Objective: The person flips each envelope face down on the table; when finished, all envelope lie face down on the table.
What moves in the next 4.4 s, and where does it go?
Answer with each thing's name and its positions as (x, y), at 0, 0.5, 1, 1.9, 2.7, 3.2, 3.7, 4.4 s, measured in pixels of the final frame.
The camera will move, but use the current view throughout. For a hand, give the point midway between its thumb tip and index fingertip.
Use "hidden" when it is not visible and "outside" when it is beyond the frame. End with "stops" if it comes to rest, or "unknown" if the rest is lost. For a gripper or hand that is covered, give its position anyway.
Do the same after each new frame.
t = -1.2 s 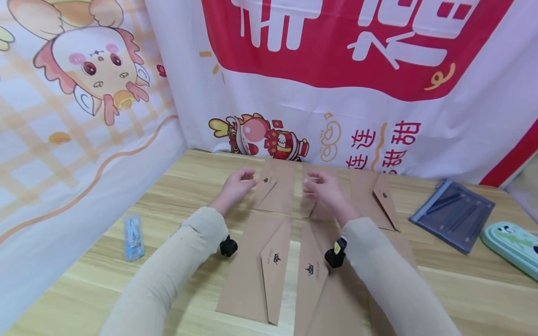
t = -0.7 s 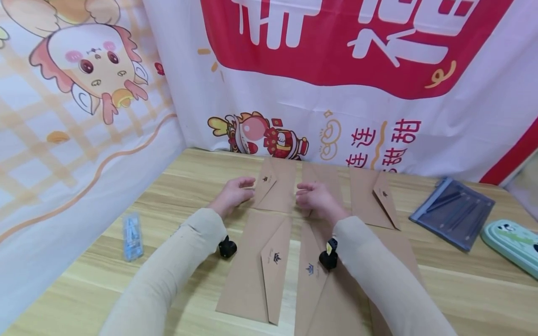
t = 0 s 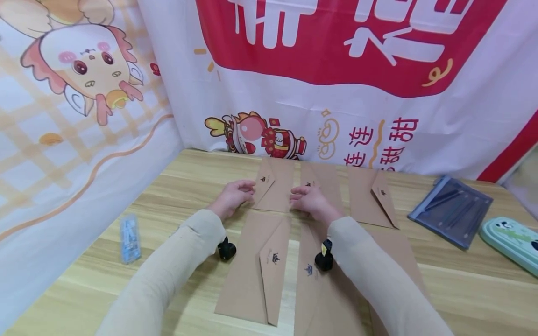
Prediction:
brown paper envelope: (273, 185) (269, 183) (262, 178) (274, 171) (275, 165) (278, 163) (275, 149) (279, 156)
left hand: (250, 191) (246, 187) (241, 177) (268, 165) (269, 166) (274, 161) (255, 170) (254, 176)
right hand: (286, 197) (282, 197) (270, 197) (265, 186) (264, 185) (274, 177) (288, 172) (288, 178)

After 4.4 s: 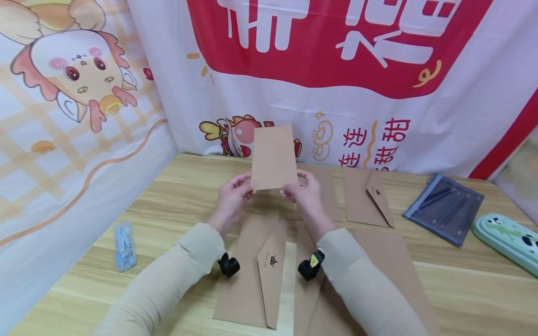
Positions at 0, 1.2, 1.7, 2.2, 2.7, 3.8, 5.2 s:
brown paper envelope: (274, 159) (268, 184) stops
brown paper envelope: (325, 191) (325, 191) (325, 191) (325, 191) (325, 191) (314, 189) (318, 184)
left hand: (249, 179) (240, 199) (245, 185) (287, 187) (299, 200) (289, 189) (312, 175)
right hand: (284, 180) (279, 205) (292, 191) (324, 191) (334, 204) (321, 207) (310, 189)

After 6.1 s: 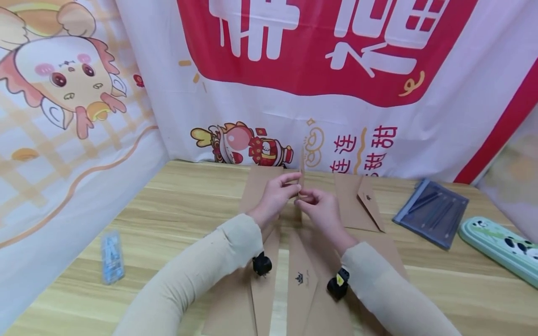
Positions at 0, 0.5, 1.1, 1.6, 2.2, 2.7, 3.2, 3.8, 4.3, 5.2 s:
brown paper envelope: (302, 182) (306, 182) (307, 171) (312, 165) (309, 172) (310, 192) stops
left hand: (296, 179) (304, 178) (290, 184) (286, 189) (284, 191) (286, 204) (285, 207) (296, 187) (329, 195) (339, 212)
right hand: (292, 197) (303, 192) (324, 187) (325, 194) (321, 193) (321, 214) (320, 215) (330, 200) (362, 197) (382, 213)

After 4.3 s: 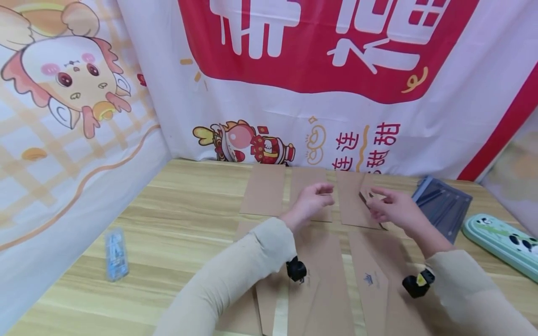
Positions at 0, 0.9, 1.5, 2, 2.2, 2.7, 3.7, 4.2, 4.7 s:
brown paper envelope: (358, 199) (358, 199) (359, 199) (353, 196) (351, 193) (346, 191) (354, 186) stops
left hand: (330, 192) (340, 210) (340, 209) (336, 205) (336, 201) (336, 190) (352, 187) stops
right hand: (363, 194) (384, 211) (380, 213) (371, 212) (366, 212) (352, 212) (348, 198) (351, 201) (361, 201)

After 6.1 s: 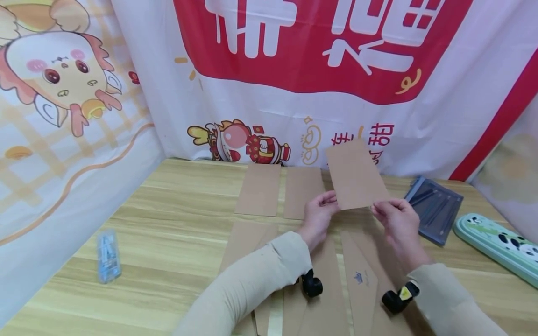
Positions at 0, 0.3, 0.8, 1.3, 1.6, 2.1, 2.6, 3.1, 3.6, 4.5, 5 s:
brown paper envelope: (356, 175) (357, 175) (356, 183) (353, 196) (352, 196) (351, 196) stops
left hand: (335, 200) (335, 198) (332, 203) (332, 210) (330, 210) (331, 210) (330, 200) (308, 195) (266, 203) (219, 233) (217, 234)
right hand: (374, 201) (375, 196) (372, 206) (370, 217) (369, 217) (372, 217) (371, 210) (354, 201) (316, 209) (272, 240) (263, 239)

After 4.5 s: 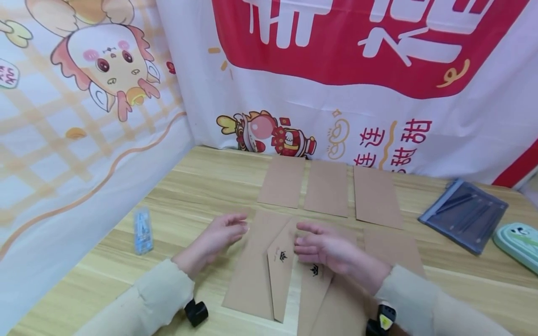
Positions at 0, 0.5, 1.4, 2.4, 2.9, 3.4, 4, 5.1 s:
brown paper envelope: (262, 262) (262, 262) (242, 245) (267, 245) (266, 246) (268, 244) (283, 232) (278, 227)
left hand: (243, 221) (241, 222) (239, 204) (271, 197) (270, 197) (269, 198) (286, 198) (251, 216)
right hand: (294, 232) (285, 231) (270, 227) (278, 213) (261, 216) (261, 218) (291, 218) (296, 228)

